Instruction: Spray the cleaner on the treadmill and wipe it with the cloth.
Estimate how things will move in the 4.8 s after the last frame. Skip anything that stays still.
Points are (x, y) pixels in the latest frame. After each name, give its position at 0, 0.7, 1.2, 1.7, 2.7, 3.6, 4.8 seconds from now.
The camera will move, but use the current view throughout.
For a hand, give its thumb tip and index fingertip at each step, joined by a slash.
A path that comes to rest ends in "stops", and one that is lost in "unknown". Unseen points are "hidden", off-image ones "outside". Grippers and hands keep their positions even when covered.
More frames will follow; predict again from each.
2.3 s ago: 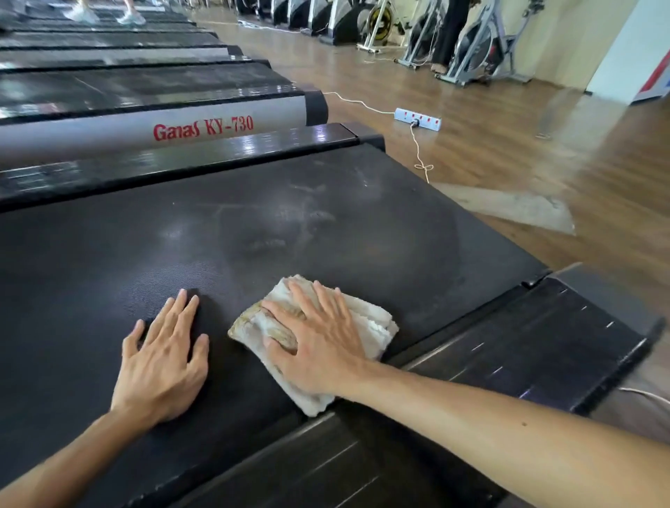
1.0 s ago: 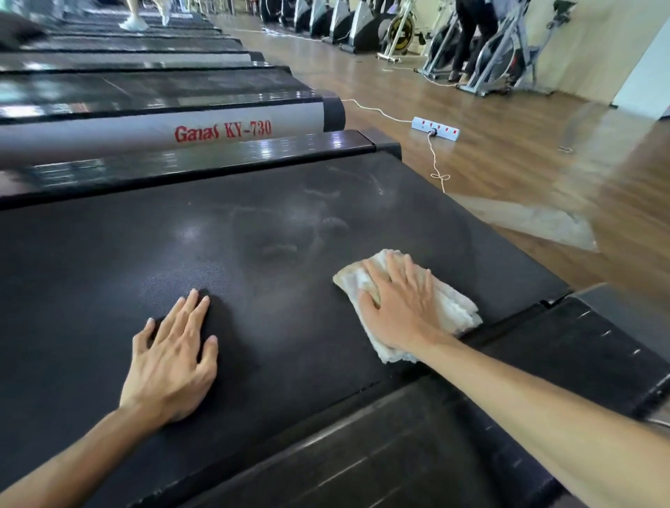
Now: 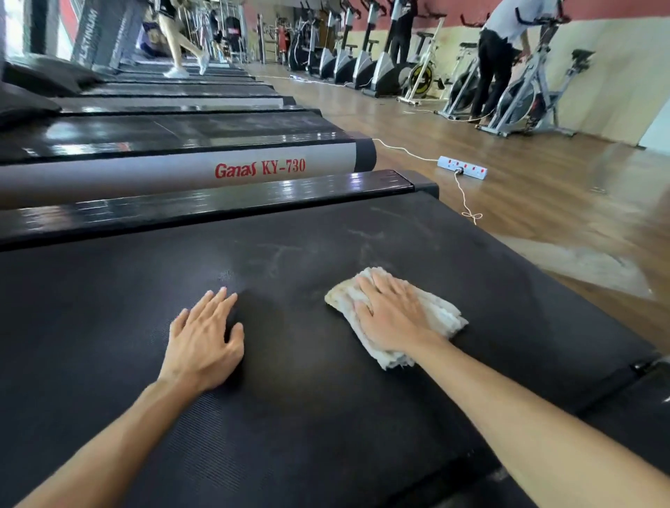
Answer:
stained white cleaning cloth: (396, 314) (331, 296) (346, 287) (329, 279) (320, 265) (217, 251) (364, 259)
left hand: (238, 321)/(232, 291) (225, 307)/(209, 277) (223, 306)/(209, 276) (221, 305)/(198, 276) (219, 306)/(187, 279) stops
right hand: (363, 299)/(360, 282) (301, 292)/(294, 278) (312, 276)/(309, 261) (297, 271)/(294, 255) (290, 262)/(282, 254) (183, 251)/(190, 241) (335, 250)/(339, 250)

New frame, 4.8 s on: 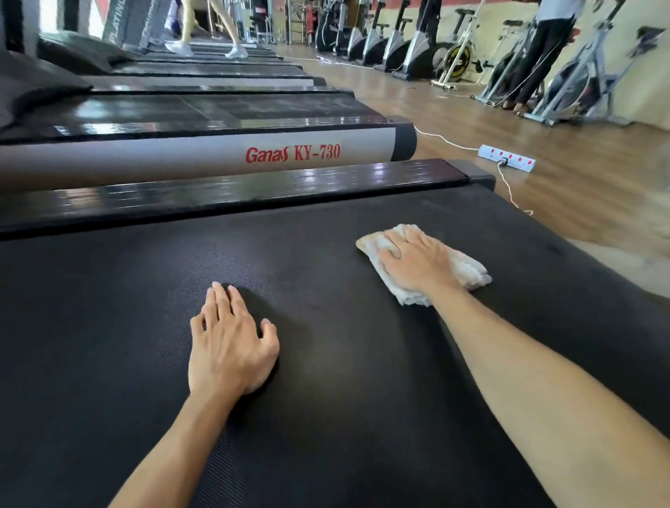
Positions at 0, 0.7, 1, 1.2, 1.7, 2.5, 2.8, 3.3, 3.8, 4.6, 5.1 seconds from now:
stained white cleaning cloth: (422, 263) (399, 284) (456, 265) (405, 260) (403, 274) (429, 329) (423, 349) (426, 349) (536, 375) outside outside
left hand: (262, 317)/(226, 285) (259, 316)/(226, 285) (261, 317)/(226, 286) (260, 317)/(227, 285) (261, 317)/(228, 287) (284, 316)/(257, 281) (291, 317)/(257, 285) (295, 331)/(271, 286) (431, 344)/(410, 296) (524, 350)/(490, 297) (518, 345)/(490, 297)
right hand: (389, 252)/(390, 250) (370, 278)/(360, 260) (421, 256)/(421, 251) (373, 251)/(373, 246) (373, 263)/(368, 268) (394, 313)/(390, 289) (384, 330)/(385, 299) (385, 329)/(384, 298) (492, 349)/(483, 312) (626, 373)/(610, 332) (651, 364)/(637, 327)

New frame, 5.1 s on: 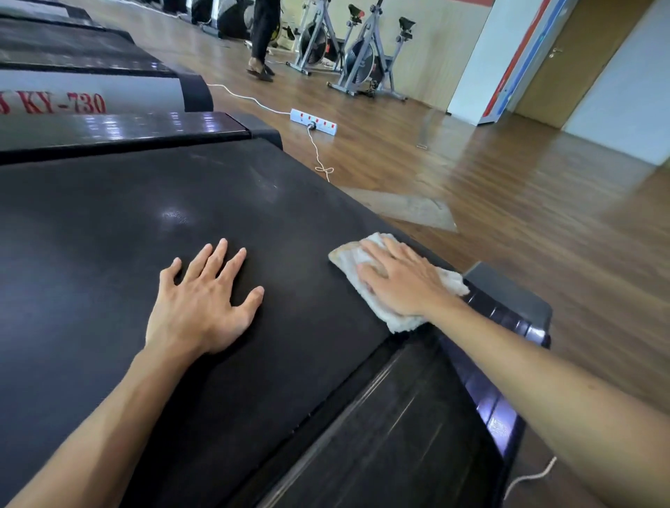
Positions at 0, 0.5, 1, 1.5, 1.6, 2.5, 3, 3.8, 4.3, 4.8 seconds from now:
stained white cleaning cloth: (398, 281) (395, 279) (392, 277) (375, 263) (366, 254) (328, 213) (374, 240) (401, 267) (320, 232) (290, 202)
left hand: (258, 280)/(240, 241) (258, 283)/(240, 244) (258, 284)/(240, 244) (260, 282)/(242, 242) (262, 283)/(243, 244) (270, 229)/(232, 199) (303, 261)/(275, 227) (301, 257)/(271, 224) (265, 224)/(221, 197) (233, 216)/(189, 194)
right hand: (366, 269)/(363, 243) (362, 268)/(359, 244) (358, 266)/(356, 240) (341, 254)/(334, 228) (332, 245)/(325, 220) (304, 205)/(291, 193) (349, 241)/(333, 216) (373, 268)/(350, 237) (293, 228)/(281, 211) (266, 197)/(249, 187)

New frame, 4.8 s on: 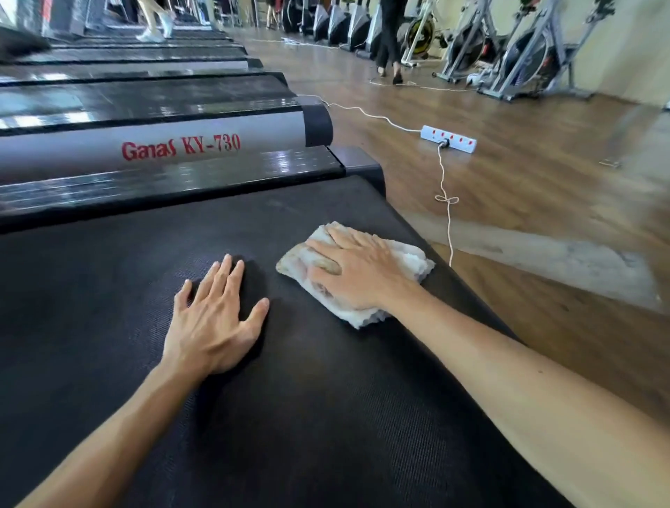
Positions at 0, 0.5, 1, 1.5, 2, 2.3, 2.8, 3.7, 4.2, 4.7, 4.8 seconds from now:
stained white cleaning cloth: (355, 272) (337, 273) (326, 271) (262, 233) (369, 214) (372, 215) (284, 219) (358, 205) (338, 218) (387, 245) (388, 253)
left hand: (263, 298)/(237, 257) (262, 297)/(238, 256) (264, 297)/(227, 257) (263, 294)/(219, 255) (263, 292)/(218, 253) (262, 293)/(222, 255) (262, 292)/(223, 252) (263, 294)/(221, 255) stops
right hand: (320, 268)/(311, 246) (302, 271)/(293, 249) (293, 271)/(281, 248) (229, 232)/(239, 208) (342, 206)/(341, 196) (343, 195)/(356, 198) (254, 213)/(255, 199) (334, 190)/(335, 192) (307, 221)/(307, 203) (349, 237)/(355, 222) (348, 243)/(353, 227)

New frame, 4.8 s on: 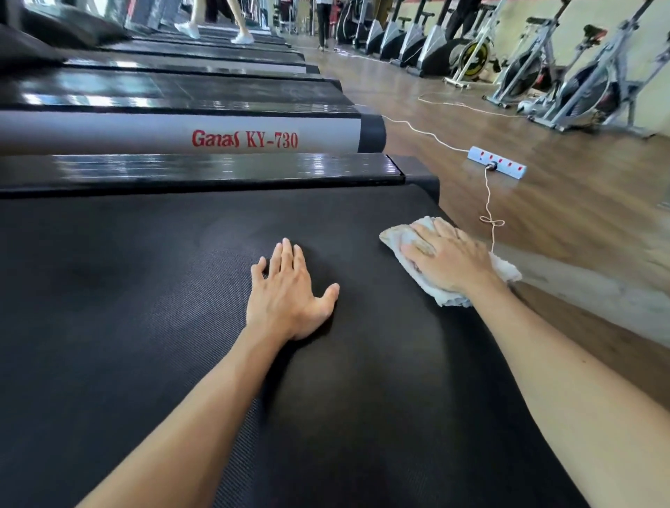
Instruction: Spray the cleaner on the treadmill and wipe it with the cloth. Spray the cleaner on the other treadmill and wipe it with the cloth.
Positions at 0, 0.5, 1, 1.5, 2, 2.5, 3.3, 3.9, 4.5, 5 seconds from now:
stained white cleaning cloth: (447, 261) (349, 270) (374, 275) (325, 332) (372, 311) outside hidden hidden hidden hidden
left hand: (335, 283)/(294, 244) (198, 273)/(192, 240) (173, 289)/(170, 253) (165, 274)/(159, 242) (213, 325)/(200, 284) (47, 490)/(20, 376) unknown
right hand: (411, 245)/(413, 232) (306, 257)/(307, 240) (327, 260)/(328, 242) (268, 340)/(274, 287) (320, 305)/(322, 270) (251, 504)/(262, 452) unknown

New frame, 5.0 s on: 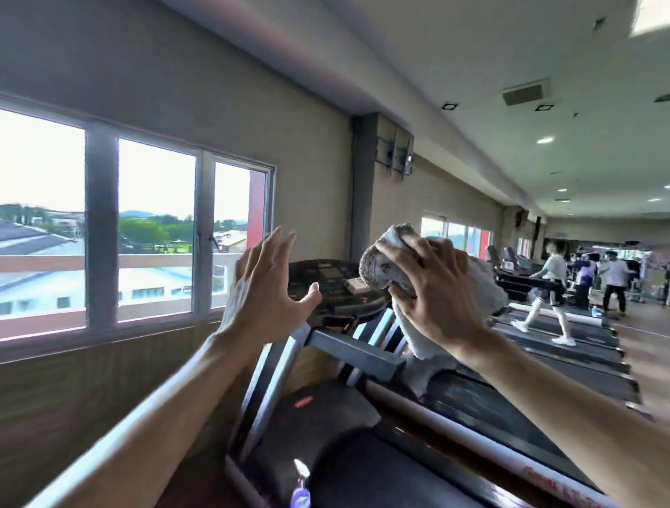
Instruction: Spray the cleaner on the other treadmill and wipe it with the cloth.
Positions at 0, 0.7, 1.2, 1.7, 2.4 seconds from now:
stained white cleaning cloth: (429, 285) (297, 374) (309, 395) (311, 432) (331, 467)
left hand: (317, 283)/(292, 229) (196, 386)/(187, 339) (255, 395)/(246, 369) (258, 430)/(251, 412) (302, 479)/(288, 462)
right hand: (386, 289)/(388, 241) (272, 371)/(275, 342) (295, 394)/(296, 379) (302, 433)/(301, 421) (327, 471)/(322, 456)

